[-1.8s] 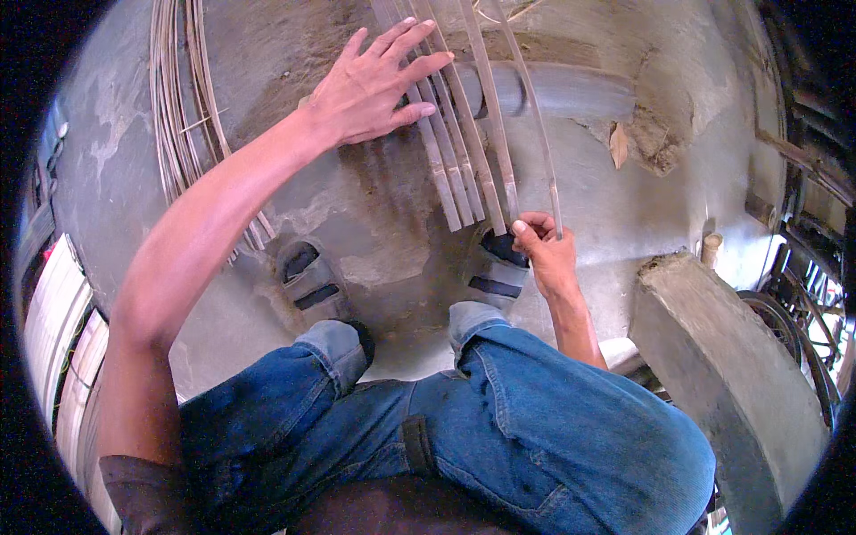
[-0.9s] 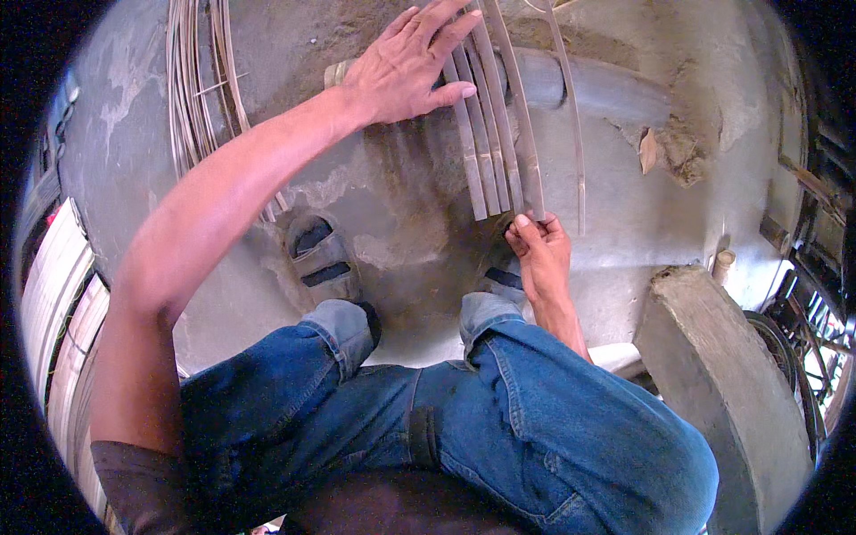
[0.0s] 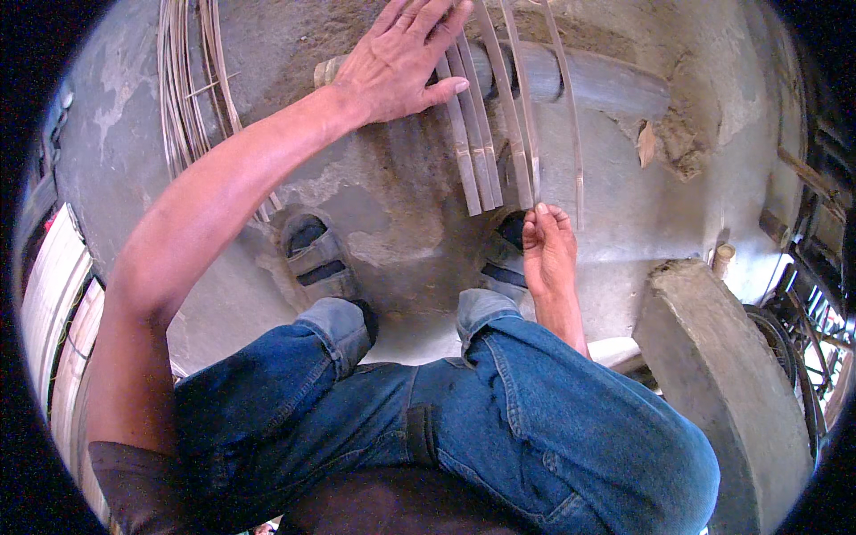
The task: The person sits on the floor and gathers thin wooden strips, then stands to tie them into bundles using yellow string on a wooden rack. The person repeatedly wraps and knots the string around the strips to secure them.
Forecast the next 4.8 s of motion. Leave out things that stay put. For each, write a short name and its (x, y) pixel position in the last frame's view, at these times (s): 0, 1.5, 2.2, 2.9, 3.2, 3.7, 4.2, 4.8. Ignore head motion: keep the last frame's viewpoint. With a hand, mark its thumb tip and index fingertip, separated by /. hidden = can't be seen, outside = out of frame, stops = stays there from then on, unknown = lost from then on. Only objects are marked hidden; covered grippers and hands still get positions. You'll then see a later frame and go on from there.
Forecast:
thin bamboo strip: (562, 60) (562, 60) (562, 60) (562, 60) (562, 60) (562, 60) (504, 80) (502, 77)
thin bamboo strip: (520, 67) (497, 80) stops
thin bamboo strip: (502, 74) (486, 87) (486, 87) (491, 87) (481, 88) stops
left hand: (459, 78)/(469, 4) (446, 71)/(431, 6) (454, 76)/(454, 6) (458, 76)/(454, 3) (455, 75)/(450, 3) (455, 76)/(455, 5) (458, 78)/(484, 22) (459, 79)/(484, 24)
right hand: (543, 209)/(548, 208) (487, 217)/(488, 206) (501, 206)/(499, 198) (499, 208)/(500, 201) (505, 210)/(502, 208) (519, 209)/(512, 206) (541, 197)/(537, 191) (506, 188)/(516, 148)

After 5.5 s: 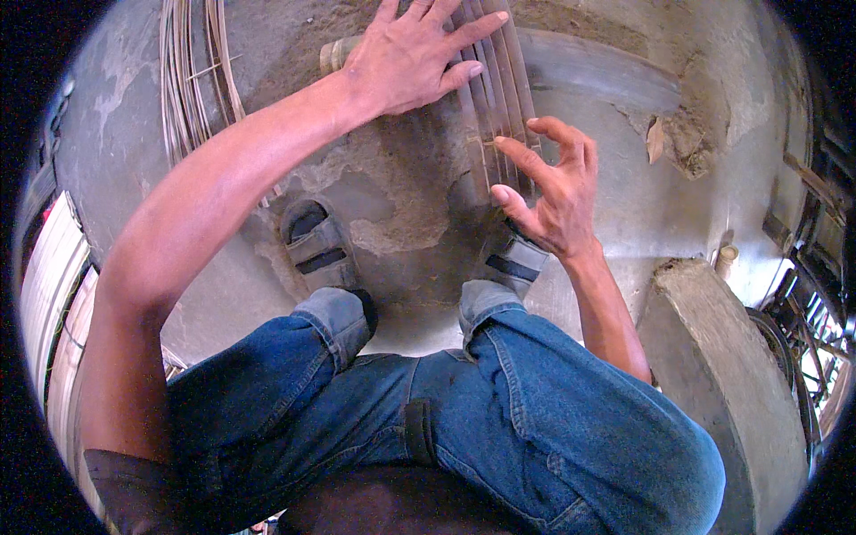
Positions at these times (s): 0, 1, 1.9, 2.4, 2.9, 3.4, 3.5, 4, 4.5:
right hand: (493, 191)/(510, 150) (547, 195)/(539, 189) (705, 97)/(709, 82) (528, 139)/(526, 110) (603, 61)/(607, 34) (631, 99)/(647, 78) (632, 132)/(645, 109) (571, 201)/(576, 184) (567, 193)/(571, 179)

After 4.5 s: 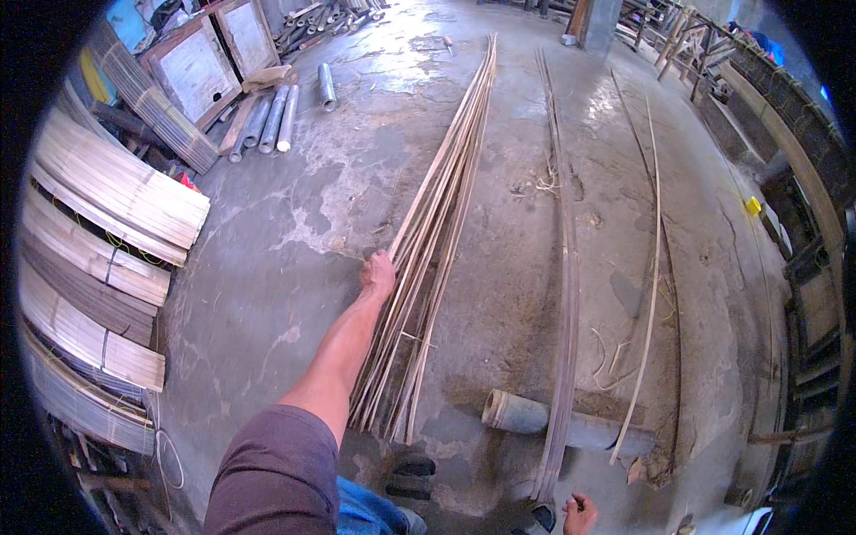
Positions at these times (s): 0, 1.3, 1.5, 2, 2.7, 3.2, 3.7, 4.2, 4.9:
thin bamboo strip: (574, 254) (574, 254) (552, 411) (659, 330) (686, 365) (688, 408) stops
thin bamboo strip: (570, 254) (570, 254) (570, 254) (570, 254) (570, 254) (567, 417) (668, 305) (641, 406) (641, 406)
thin bamboo strip: (566, 254) (566, 254) (566, 254) (566, 254) (566, 254) (566, 254) (566, 254) (548, 367) (683, 324)
thin bamboo strip: (563, 254) (563, 254) (563, 254) (563, 254) (563, 254) (563, 254) (563, 254) (563, 254) (552, 302)
left hand: (389, 264)/(381, 259) (532, 393)/(566, 371) (530, 423)/(567, 401) (526, 431)/(560, 406) (531, 430)/(562, 401) (533, 423)/(567, 388) (535, 418)/(557, 388) (550, 377)/(544, 340) (540, 385)/(540, 366)
right hand: (569, 501)/(574, 493) (552, 496)/(546, 493) (541, 498)/(536, 494) (618, 452)/(621, 436) (685, 449)/(689, 441) (577, 457)/(575, 444) (612, 456)/(621, 442) (563, 455)/(559, 448) (683, 435)/(690, 426)

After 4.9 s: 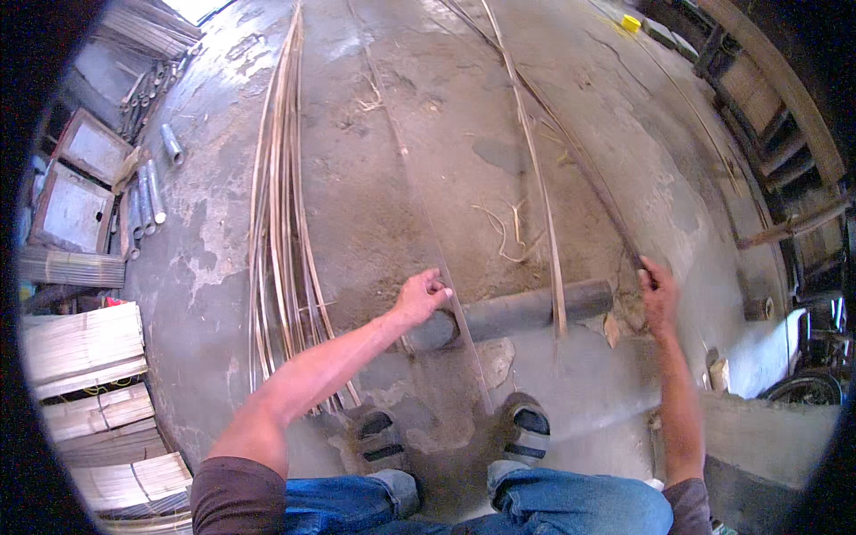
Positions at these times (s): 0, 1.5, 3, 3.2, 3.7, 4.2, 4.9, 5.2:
left hand: (448, 292)/(441, 274) (343, 89)/(338, 121) outside unknown

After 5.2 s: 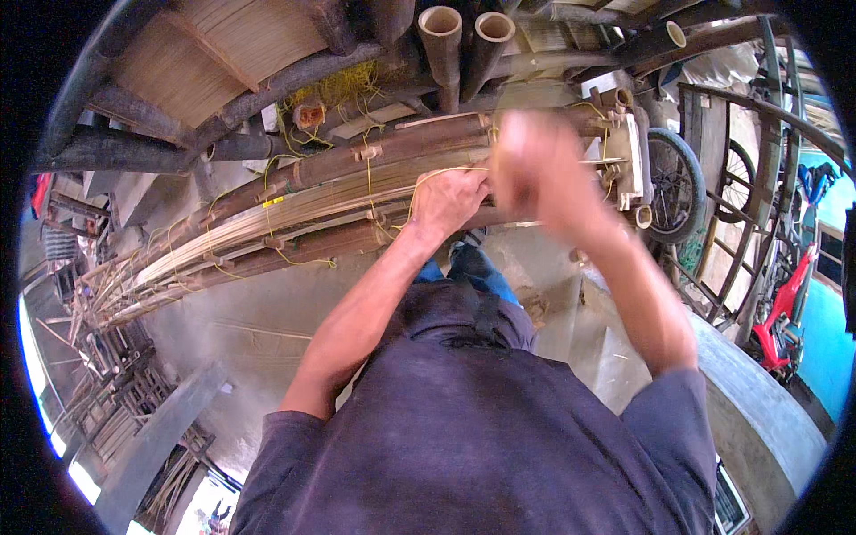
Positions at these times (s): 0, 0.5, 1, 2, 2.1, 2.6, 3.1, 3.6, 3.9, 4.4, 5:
thin bamboo strip: (321, 218) (425, 189) stops
yellow string: (484, 167) (500, 168) (475, 183) (514, 158) (514, 158) (513, 158) (511, 158) (520, 151) (507, 158) stops
yellow string: (605, 140) (605, 140) (605, 140) (575, 96) (631, 190) (585, 166) (619, 153) stops
yellow string: (370, 187) (370, 187) (370, 187) (370, 187) (370, 187) (370, 187) (370, 187) (370, 187) (370, 187) (370, 187) (386, 170)
left hand: (483, 188)/(483, 177) (553, 60)/(563, 57) (556, 86)/(546, 78) (589, 175)/(593, 169) (591, 174)/(596, 168) (577, 62)/(576, 84) (531, 90)/(509, 92) (555, 106)/(528, 99) (528, 88)/(500, 85) (364, 100)/(362, 98) (390, 199)/(386, 196)
right hand: (488, 140)/(493, 164) (445, 246)/(455, 250) (612, 316)/(604, 325) (607, 82)/(595, 78) (608, 234)/(600, 223) (631, 285)/(627, 285) (507, 240)/(512, 240) (467, 255)/(482, 255) (462, 256)/(477, 258) (448, 313)/(452, 267) (314, 101)/(353, 98)

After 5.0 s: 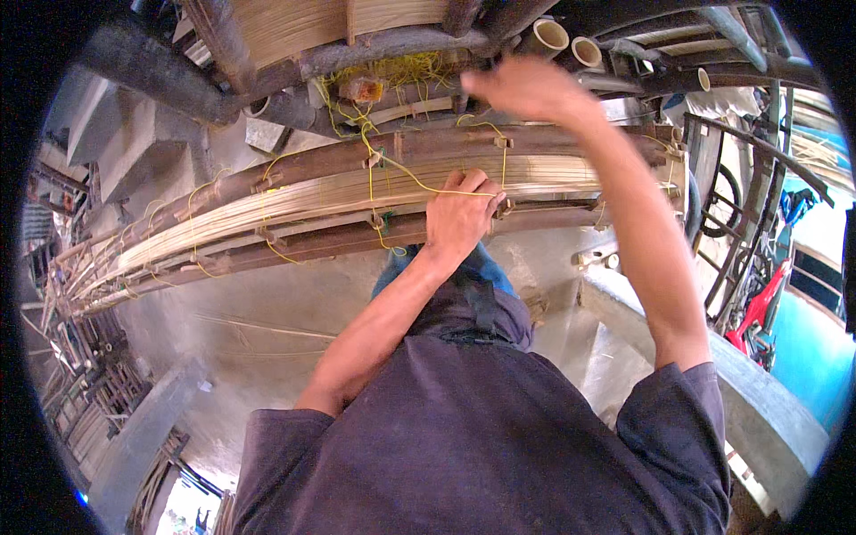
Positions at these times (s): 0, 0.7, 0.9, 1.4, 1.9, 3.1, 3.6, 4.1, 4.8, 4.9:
yellow string: (503, 167) (489, 181) (486, 180) (491, 173) (491, 173) (491, 173) (491, 173) (491, 173) hidden hidden
yellow string: (372, 194) (351, 190) (342, 189) (316, 185) (371, 181) hidden (314, 203) (314, 203) hidden hidden
yellow string: (263, 214) (263, 214) (263, 214) (263, 214) (263, 214) (236, 204) (309, 192) (290, 211) hidden hidden
yellow string: (191, 230) (191, 230) (191, 230) (191, 230) (191, 230) (191, 230) (191, 230) (190, 230) (189, 230) (158, 230)
left hand: (495, 196)/(488, 192) (514, 91)/(498, 112) (474, 83)/(467, 101) (372, 216)/(374, 208) (378, 205)/(372, 201) (271, 231)/(276, 223) (276, 222)/(277, 223) (293, 127)/(295, 141) (208, 253)/(208, 243) (209, 250)/(208, 242)
right hand: (453, 82)/(478, 90) (448, 275)/(458, 276) (633, 258)/(625, 252) (409, 240)/(398, 249) (345, 100)/(344, 106) (183, 178)/(205, 179) (259, 140)/(267, 135) (281, 290)/(277, 282) (148, 259)/(161, 255) (106, 241)/(122, 228)

